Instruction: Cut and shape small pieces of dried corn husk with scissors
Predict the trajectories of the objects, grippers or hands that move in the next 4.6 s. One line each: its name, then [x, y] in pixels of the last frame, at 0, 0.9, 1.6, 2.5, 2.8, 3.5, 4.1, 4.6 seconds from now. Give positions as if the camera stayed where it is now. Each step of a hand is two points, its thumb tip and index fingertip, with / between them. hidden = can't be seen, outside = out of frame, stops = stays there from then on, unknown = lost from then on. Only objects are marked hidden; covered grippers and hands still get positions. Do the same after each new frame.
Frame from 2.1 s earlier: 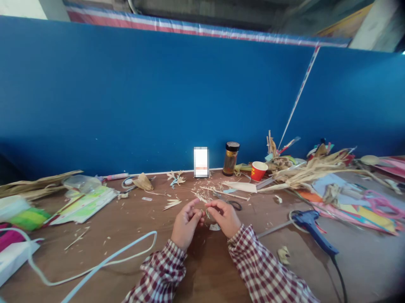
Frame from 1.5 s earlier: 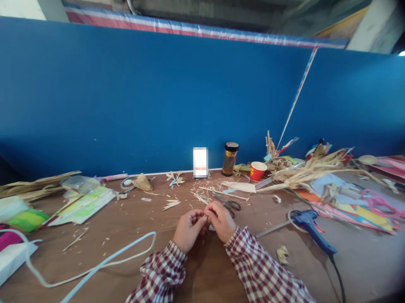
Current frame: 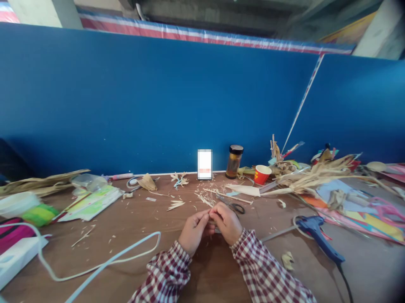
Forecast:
thin folded corn husk strip: [212, 215] [208, 216] [208, 217] [210, 216] [211, 216] [197, 208] [188, 216] [188, 216]
left hand: [211, 214]/[215, 210] [209, 216]/[210, 221] [210, 218]/[209, 220] [209, 219]/[213, 225] [208, 220]/[211, 225] [193, 216]/[198, 221] [212, 241]/[213, 246] [211, 237]/[211, 246]
right hand: [212, 212]/[211, 218] [213, 211]/[210, 212] [211, 213]/[210, 216] [213, 212]/[212, 216] [215, 210]/[214, 214] [203, 199]/[202, 203] [190, 206]/[190, 209] [209, 199]/[204, 198]

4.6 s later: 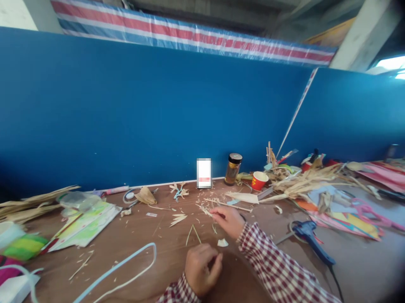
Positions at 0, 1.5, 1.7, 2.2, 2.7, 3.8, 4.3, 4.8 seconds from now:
small pale corn husk scrap: [223, 243] [224, 241] [223, 243] [222, 237] [220, 231] [221, 212] stops
left hand: [219, 255]/[219, 263] [211, 241]/[213, 247] [211, 242]/[213, 246] [213, 242]/[215, 247] [212, 242]/[213, 250] [207, 242]/[211, 248] stops
right hand: [214, 214]/[209, 213] [230, 246]/[225, 237] [225, 246]/[223, 241] [226, 240]/[224, 243] [226, 234]/[221, 229] [181, 221]/[182, 220] [190, 212]/[188, 213] [187, 212]/[184, 214]

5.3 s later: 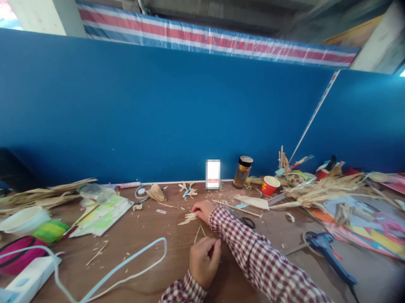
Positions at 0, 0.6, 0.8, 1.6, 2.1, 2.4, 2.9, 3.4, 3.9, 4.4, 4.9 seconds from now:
leaf-shaped corn husk piece: hidden [197, 213] [199, 218] [210, 230] [217, 226] [214, 230] [214, 232] [208, 236] [209, 227] [214, 232] [214, 233]
left hand: [218, 242]/[220, 252] [212, 237]/[215, 237] [199, 225]/[197, 216] [212, 232]/[213, 232] [205, 225]/[210, 227] [213, 232]/[213, 232] [214, 234]/[212, 239] [210, 231]/[208, 232] [213, 232]/[212, 237] [216, 236]/[214, 238] [216, 236]/[214, 235]
right hand: [197, 212]/[192, 212] [201, 209]/[195, 206] [204, 212]/[197, 207] [212, 225]/[210, 228] [219, 217]/[218, 222] [215, 223]/[213, 226] [217, 224]/[215, 224] [212, 236]/[210, 237] [215, 227]/[212, 229] [215, 224]/[215, 229] [215, 226]/[216, 231]

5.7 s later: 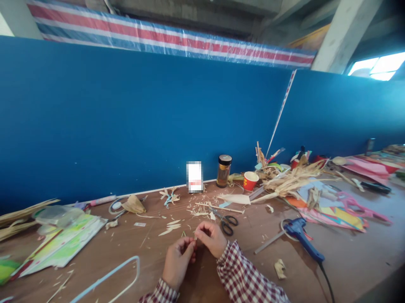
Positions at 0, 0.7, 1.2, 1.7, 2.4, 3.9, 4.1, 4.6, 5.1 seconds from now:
leaf-shaped corn husk piece: [196, 239] [196, 239] [196, 239] [195, 235] [188, 229] [202, 229] stops
left hand: [197, 241]/[197, 245] [198, 241]/[198, 244] [198, 241]/[197, 246] [196, 239]/[197, 243] [187, 236]/[189, 234] [204, 252]/[208, 254] [205, 252]/[207, 258] [213, 263]/[214, 265] [215, 267]/[215, 269]
right hand: [195, 231]/[197, 236] [195, 230]/[197, 236] [195, 230]/[197, 236] [197, 228]/[198, 234] [202, 214]/[203, 219] [191, 212]/[190, 213] [201, 206]/[200, 208] [225, 210]/[225, 212] [201, 214]/[202, 216]

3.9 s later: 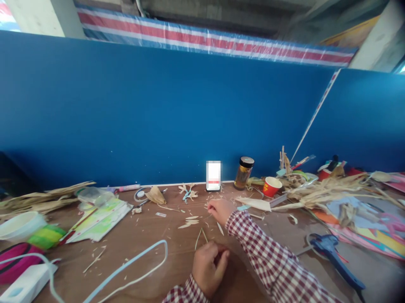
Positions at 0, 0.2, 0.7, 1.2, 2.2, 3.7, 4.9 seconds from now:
thin folded corn husk strip: [201, 234] [201, 234] [201, 234] [201, 234] [201, 234] [214, 236] [211, 227]
left hand: [225, 252]/[228, 255] [225, 252]/[227, 258] [234, 264]/[234, 267] [237, 268]/[235, 270] [256, 300]/[247, 292] [213, 236]/[215, 234] [211, 233]/[212, 233]
right hand: [210, 210]/[209, 211] [221, 206]/[220, 207] [245, 213]/[245, 215] [220, 213]/[220, 215] [216, 227]/[213, 227] [215, 232]/[213, 232] [227, 215]/[225, 216]

